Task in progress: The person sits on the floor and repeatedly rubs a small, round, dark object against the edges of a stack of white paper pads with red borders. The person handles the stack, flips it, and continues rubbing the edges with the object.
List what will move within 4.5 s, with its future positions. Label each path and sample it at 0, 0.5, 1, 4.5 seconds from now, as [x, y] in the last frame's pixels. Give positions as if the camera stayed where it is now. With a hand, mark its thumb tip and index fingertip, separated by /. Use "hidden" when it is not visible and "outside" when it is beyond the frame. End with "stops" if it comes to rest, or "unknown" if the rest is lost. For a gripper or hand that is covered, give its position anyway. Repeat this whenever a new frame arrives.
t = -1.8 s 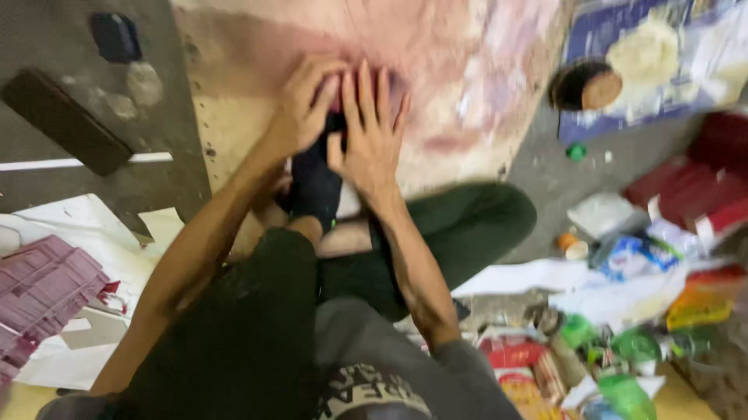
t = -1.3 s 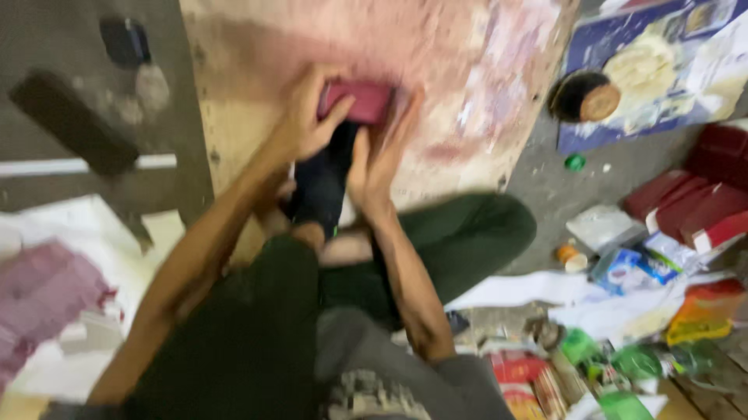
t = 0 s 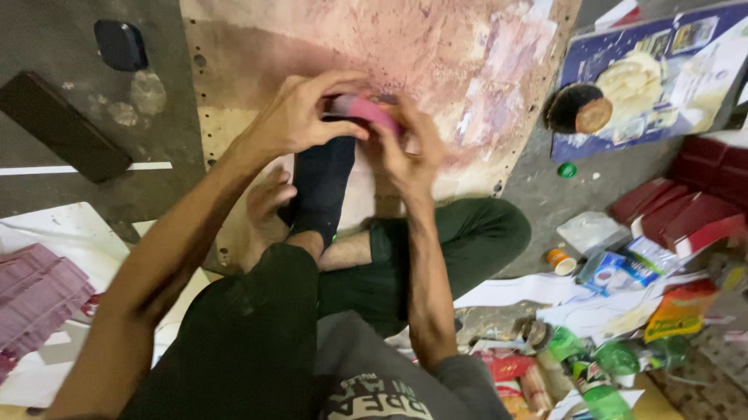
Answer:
stack of red and white paper cards: [367, 113] [381, 85] [406, 121] hidden
left hand: [370, 119]/[378, 81] [393, 81]/[384, 61] [381, 139]/[392, 129] [361, 129]/[359, 103]
right hand: [382, 115]/[408, 78] [501, 45]/[467, 43] [433, 106]/[409, 109] unknown

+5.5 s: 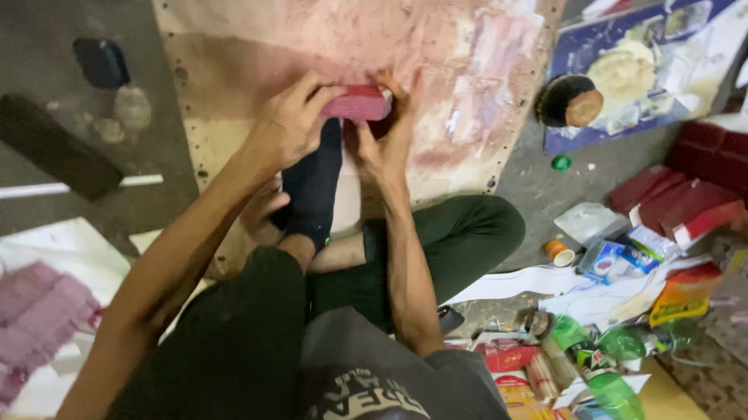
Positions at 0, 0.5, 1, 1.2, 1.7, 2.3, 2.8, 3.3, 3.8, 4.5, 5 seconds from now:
stack of red and white paper cards: [356, 104] [363, 115] [344, 131] [330, 142] [338, 137] [357, 95] [346, 109] [362, 108] [341, 98] stops
left hand: [344, 123]/[355, 87] [350, 109]/[364, 92] [357, 132]/[365, 106] [355, 130]/[357, 115] [356, 134]/[360, 117] [347, 131]/[359, 70] [337, 128]/[338, 76] [329, 138]/[346, 95] [351, 127]/[330, 58] [338, 96]/[338, 68] [337, 88]/[335, 65]
right hand: [357, 108]/[414, 55] [368, 105]/[380, 75] [361, 116]/[365, 83] [364, 120]/[351, 91] [388, 111]/[391, 76] [327, 124]/[358, 70] [336, 118]/[409, 61] [371, 117]/[392, 79] [351, 116]/[403, 69] [343, 140]/[406, 103] [334, 142]/[335, 109]

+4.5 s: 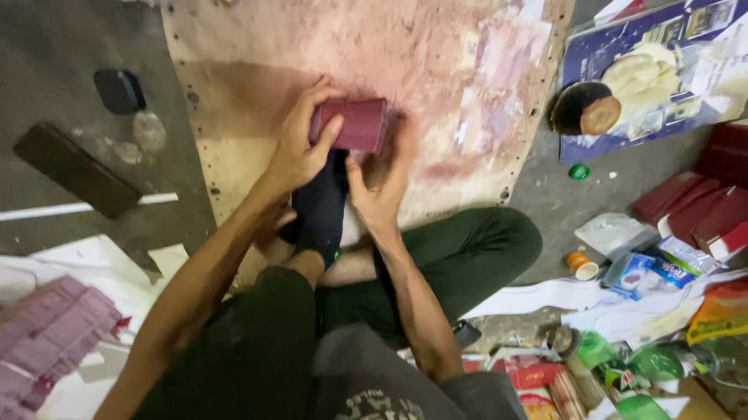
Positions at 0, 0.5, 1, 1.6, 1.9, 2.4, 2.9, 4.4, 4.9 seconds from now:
right hand: [350, 158]/[412, 120] [343, 159]/[342, 128] [348, 147]/[402, 96] [346, 156]/[388, 117] [350, 159]/[379, 124] [346, 148]/[400, 92] [351, 145]/[384, 95] [350, 148]/[400, 97] [352, 144]/[408, 104]

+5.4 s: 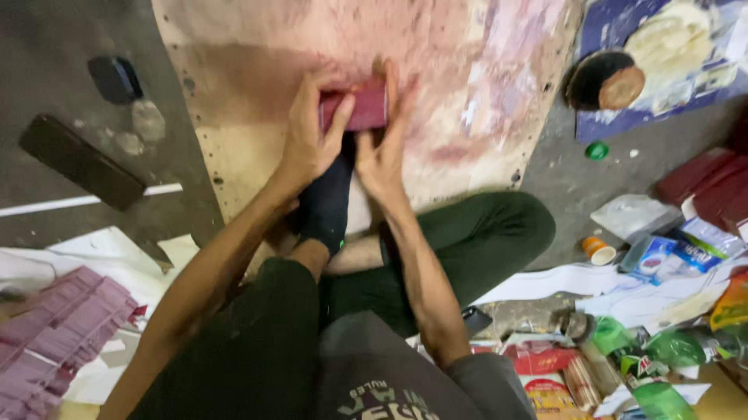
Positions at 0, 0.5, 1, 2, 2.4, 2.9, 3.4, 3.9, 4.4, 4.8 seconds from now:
stack of red and white paper cards: [353, 107] [360, 123] [359, 128] [382, 47] [384, 39] [407, 76] [409, 71] [408, 48] [403, 49] [409, 46]
left hand: [351, 95]/[338, 67] [361, 110]/[370, 80] [365, 109]/[374, 84] [342, 89]/[353, 49] [325, 68]/[348, 35] [367, 86]/[386, 59] [389, 71]/[388, 45] [377, 86]/[401, 52] [381, 81]/[399, 53] [378, 70]/[396, 40]
right hand: [370, 99]/[445, 55] [362, 107]/[376, 74] [364, 102]/[375, 70] [413, 57]/[481, 17] [412, 41]/outside [369, 100]/[395, 54] [346, 111]/[422, 53] [400, 71]/[483, 36] [399, 74]/[470, 37] [388, 77]/[399, 74]

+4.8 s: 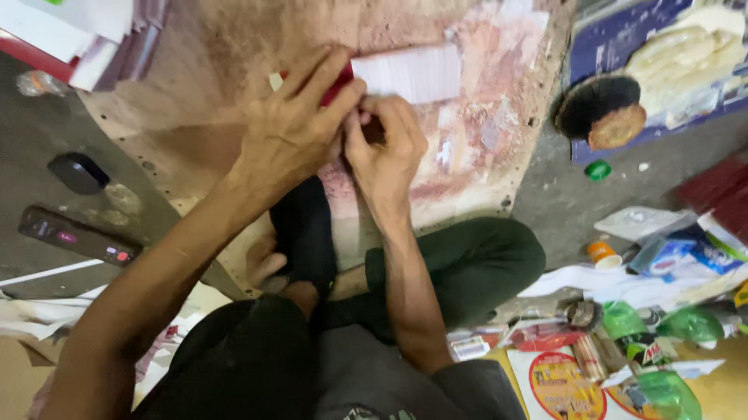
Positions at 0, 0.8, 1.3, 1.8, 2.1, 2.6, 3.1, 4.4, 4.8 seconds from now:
stack of red and white paper cards: [372, 78] [390, 74] [382, 74] [387, 76] [389, 75] [389, 76] [389, 75] [396, 77] [387, 76]
left hand: [341, 108]/[353, 79] [378, 75]/[377, 54] [393, 62]/[386, 54] [391, 80]/[383, 74] [379, 92]/[381, 78] [392, 76]/[390, 66] [395, 73]/[391, 61] [388, 82]/[393, 56] [399, 58]/[395, 50]
right hand: [355, 112]/[364, 111] [351, 123]/[356, 119] [351, 119]/[359, 121] [351, 120]/[359, 122] [365, 109]/[362, 111] [350, 121]/[359, 119] [350, 118]/[359, 118] [352, 127]/[356, 116] [350, 129]/[357, 124]

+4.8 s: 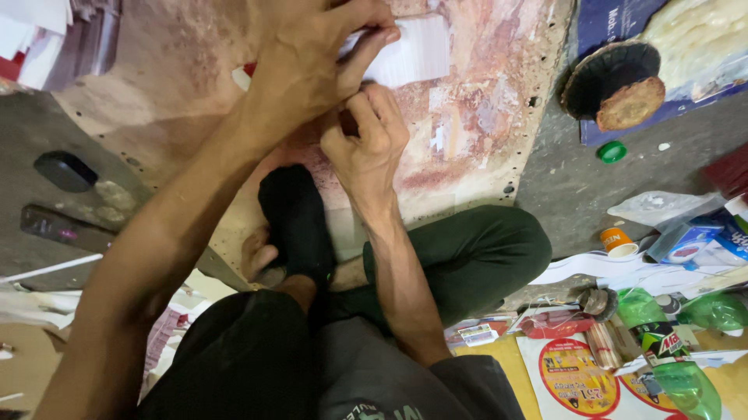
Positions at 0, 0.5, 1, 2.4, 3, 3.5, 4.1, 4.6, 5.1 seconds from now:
stack of red and white paper cards: [374, 55] [376, 55] [356, 55] [362, 49] [361, 40] [370, 32] [348, 52] [336, 60] [363, 48]
round dark brush with wooden handle: [615, 86] [615, 86] [615, 86] [615, 86] [742, 98] [611, 100] [373, 67] [351, 50] [470, 18]
left hand: [385, 34]/[380, 25] [379, 47]/[377, 33] [319, 99]/[330, 63] unknown
right hand: [338, 115]/[345, 109] [335, 106]/[345, 107] [344, 89]/[356, 79] [386, 71]/[461, 24] [713, 78]/outside [582, 68]/[641, 40] [386, 88]/[410, 34] [355, 68]/[392, 14] [465, 53]/[494, 5]

